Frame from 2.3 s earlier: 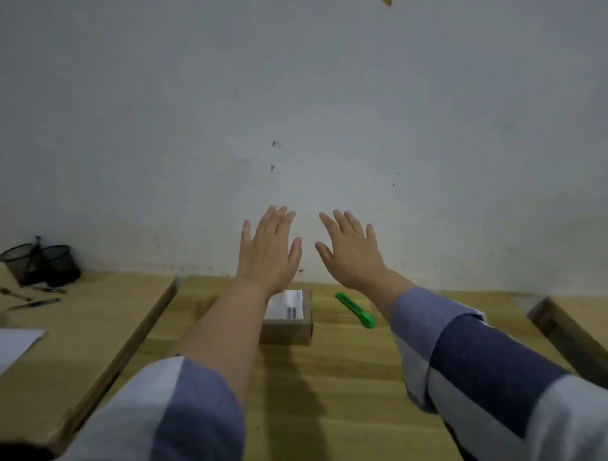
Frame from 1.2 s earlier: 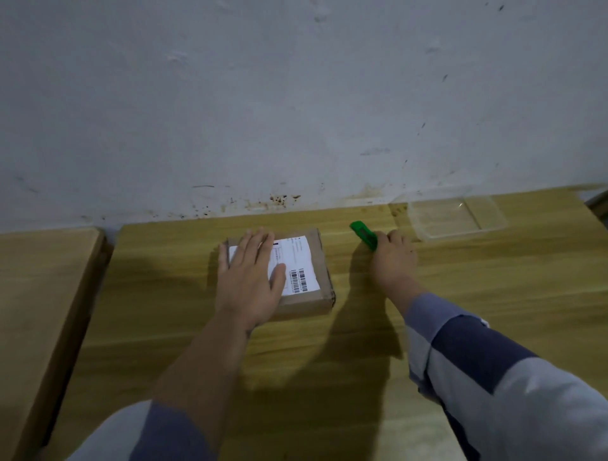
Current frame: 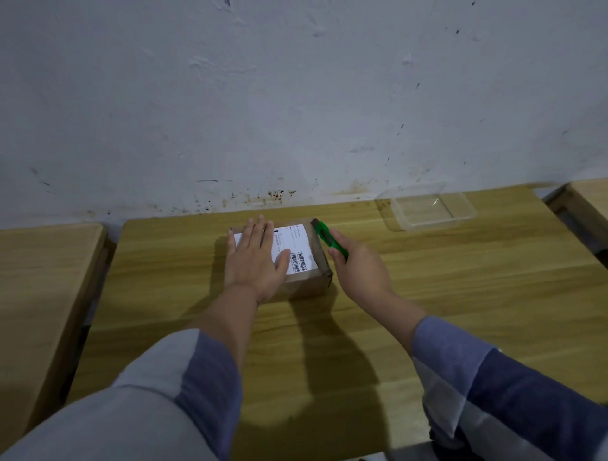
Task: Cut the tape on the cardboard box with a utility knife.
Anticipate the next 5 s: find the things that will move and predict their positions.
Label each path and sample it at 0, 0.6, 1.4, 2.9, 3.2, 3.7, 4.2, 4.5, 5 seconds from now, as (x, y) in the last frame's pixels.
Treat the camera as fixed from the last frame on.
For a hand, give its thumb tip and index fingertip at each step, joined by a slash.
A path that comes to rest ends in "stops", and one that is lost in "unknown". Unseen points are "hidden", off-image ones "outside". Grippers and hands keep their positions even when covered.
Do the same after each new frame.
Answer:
cardboard box with white label: (281, 258) (280, 259) (278, 258) (280, 261) (280, 261) (281, 260) (284, 255) (289, 245) (285, 257)
green utility knife: (333, 242) (331, 240) (322, 233) (345, 297) (351, 302) (351, 290) (341, 265) (338, 228) (321, 224)
left hand: (286, 246)/(268, 216) (289, 248)/(267, 217) (289, 246)/(267, 216) (289, 247)/(267, 217) (288, 247)/(266, 218) (292, 247)/(271, 214) (297, 244)/(282, 208) (300, 245)/(267, 210) (292, 255)/(249, 232)
right hand: (332, 245)/(329, 224) (331, 242)/(327, 222) (326, 242)/(321, 220) (348, 299)/(342, 267) (354, 307)/(344, 275) (337, 306)/(338, 296) (308, 262)/(326, 262) (314, 237)/(324, 232) (309, 231)/(311, 226)

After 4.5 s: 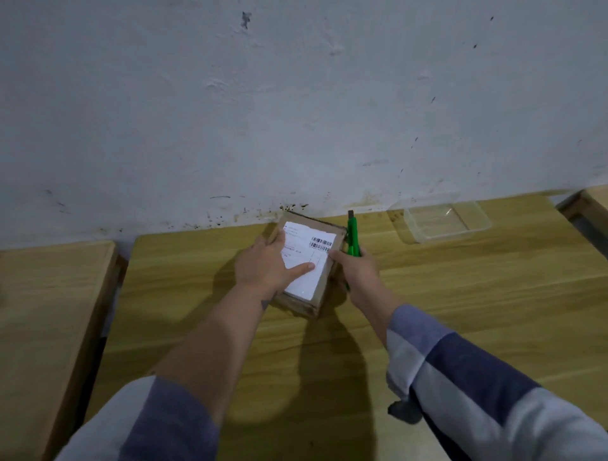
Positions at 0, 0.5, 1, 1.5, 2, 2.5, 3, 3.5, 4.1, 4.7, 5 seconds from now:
cardboard box with white label: (304, 261) (299, 273) stops
green utility knife: (353, 242) (335, 239) (364, 261) (352, 269) (354, 268) (357, 270) (359, 285) (360, 285) (359, 287) (366, 309) (371, 323)
left hand: (315, 261)/(280, 225) (307, 271)/(262, 248) (324, 269)/(302, 234) (332, 263)/(315, 231) (332, 263)/(315, 231) (331, 263)/(314, 231) (334, 265)/(314, 232) (328, 312)/(322, 264) (326, 315)/(315, 267) stops
right hand: (328, 252)/(338, 247) (324, 246)/(324, 240) (359, 256)/(356, 253) (353, 261)/(350, 243) (354, 261)/(354, 239) (358, 266)/(352, 244) (361, 281)/(353, 258) (363, 282)/(353, 258) (361, 283)/(353, 259) (367, 304)/(357, 278) (370, 320)/(360, 292)

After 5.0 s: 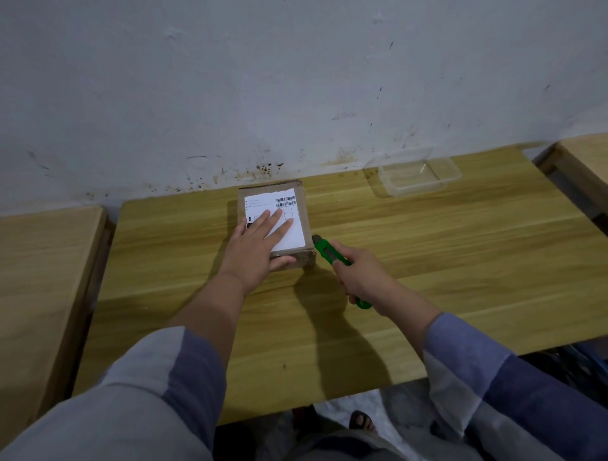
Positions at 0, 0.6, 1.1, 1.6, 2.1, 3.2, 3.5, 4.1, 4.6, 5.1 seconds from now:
green utility knife: (338, 263) (354, 258) (326, 241) (290, 245) (284, 242) (281, 244) (280, 244) (282, 245) (316, 236) (338, 236)
left hand: (294, 256)/(288, 216) (297, 253)/(289, 214) (278, 261)/(270, 222) stops
right hand: (337, 260)/(329, 237) (351, 256)/(339, 231) (331, 244)/(313, 221) (298, 240)/(278, 232) (302, 235)/(268, 222) (297, 236)/(267, 225) (297, 235)/(267, 222) (298, 239)/(271, 225) (341, 223)/(302, 213) (364, 225)/(326, 213)

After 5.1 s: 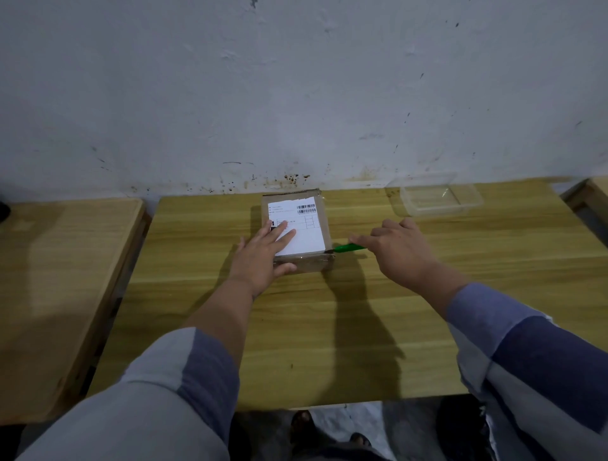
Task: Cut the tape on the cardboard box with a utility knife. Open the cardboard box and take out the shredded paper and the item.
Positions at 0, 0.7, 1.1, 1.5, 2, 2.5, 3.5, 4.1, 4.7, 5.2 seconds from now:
cardboard box with white label: (296, 230) (296, 229) (296, 230) (296, 229) (296, 228) (296, 227) (295, 228) (296, 226) (310, 246) (318, 262)
green utility knife: (355, 247) (316, 249) (346, 249) (378, 241) (370, 252) (365, 242) (352, 205) (361, 207) stops
left hand: (296, 263)/(293, 226) (297, 264)/(292, 226) (296, 263)/(292, 226) (309, 243)/(294, 223) (333, 229)/(305, 199) (330, 228)/(306, 200) (332, 227)/(306, 199) (311, 224)/(269, 201) (306, 243)/(287, 210) (309, 272)/(267, 240)
right hand: (381, 240)/(346, 224) (334, 241)/(306, 230) (371, 242)/(337, 228) (388, 244)/(373, 225) (368, 253)/(365, 233) (367, 233)/(363, 221) (361, 206)/(354, 198) (310, 195)/(305, 187) (353, 230)/(350, 218) (354, 269)/(361, 247)

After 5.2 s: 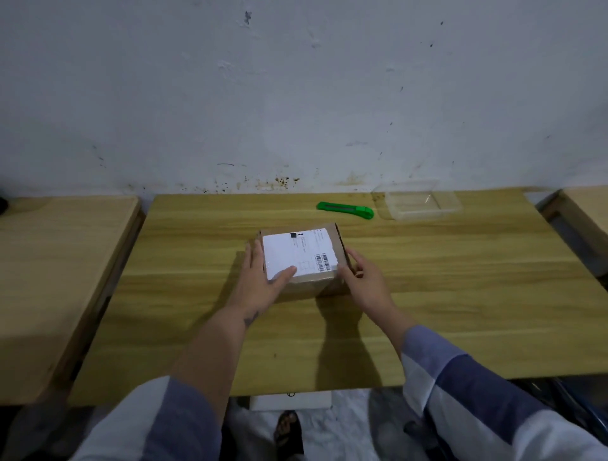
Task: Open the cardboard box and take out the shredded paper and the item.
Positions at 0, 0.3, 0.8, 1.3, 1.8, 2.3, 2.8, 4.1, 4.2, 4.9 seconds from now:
cardboard box with white label: (303, 259) (304, 258) (308, 266) (309, 268) (314, 268) (315, 268) (312, 269) (307, 273) stops
left hand: (293, 267)/(256, 237) (292, 288)/(254, 249) (296, 297)/(260, 254) (293, 304)/(259, 259) (296, 301)/(263, 259) (296, 300)/(262, 258) (289, 304)/(260, 260) (306, 304)/(272, 254) (306, 301)/(274, 255) (304, 302)/(275, 258)
right hand: (336, 265)/(344, 246) (324, 280)/(325, 261) (328, 288)/(328, 271) (313, 294)/(307, 281) (318, 289)/(312, 283) (301, 289)/(302, 290) (294, 301)/(294, 288) (334, 301)/(331, 284) (332, 299)/(330, 287) (332, 292)/(330, 290)

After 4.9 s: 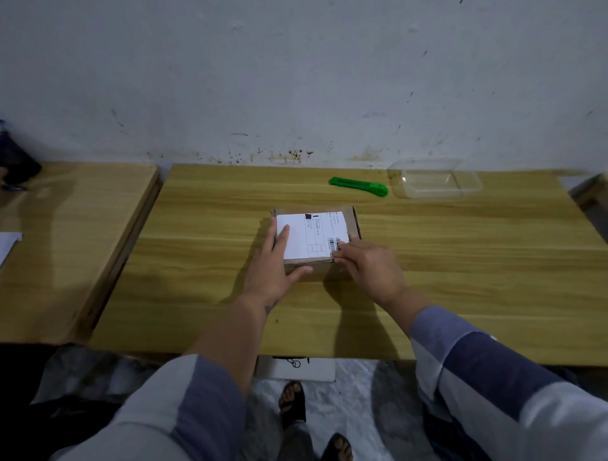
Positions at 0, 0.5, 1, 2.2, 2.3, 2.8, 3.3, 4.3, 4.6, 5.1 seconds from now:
cardboard box with white label: (316, 240) (316, 239) (319, 239) (313, 250) (310, 249) (313, 255) (308, 258) stops
green utility knife: (359, 186) (359, 186) (356, 181) (385, 276) (383, 282) (362, 283) (353, 273) (356, 260) (352, 261) (351, 264)
left hand: (311, 267)/(285, 223) (326, 244)/(304, 208) (334, 237)/(334, 203) (328, 239)/(313, 209) (328, 238)/(310, 209) (326, 244)/(305, 215) (316, 254)/(296, 220) (319, 258)/(311, 225) stops
right hand: (339, 258)/(338, 257) (363, 230)/(356, 227) (368, 199)/(364, 183) (380, 287)/(384, 269) (382, 288)/(388, 271) (362, 287)/(377, 267) (355, 279)/(372, 258) (366, 280)/(372, 249) (357, 276)/(359, 252) (353, 280)/(359, 252)

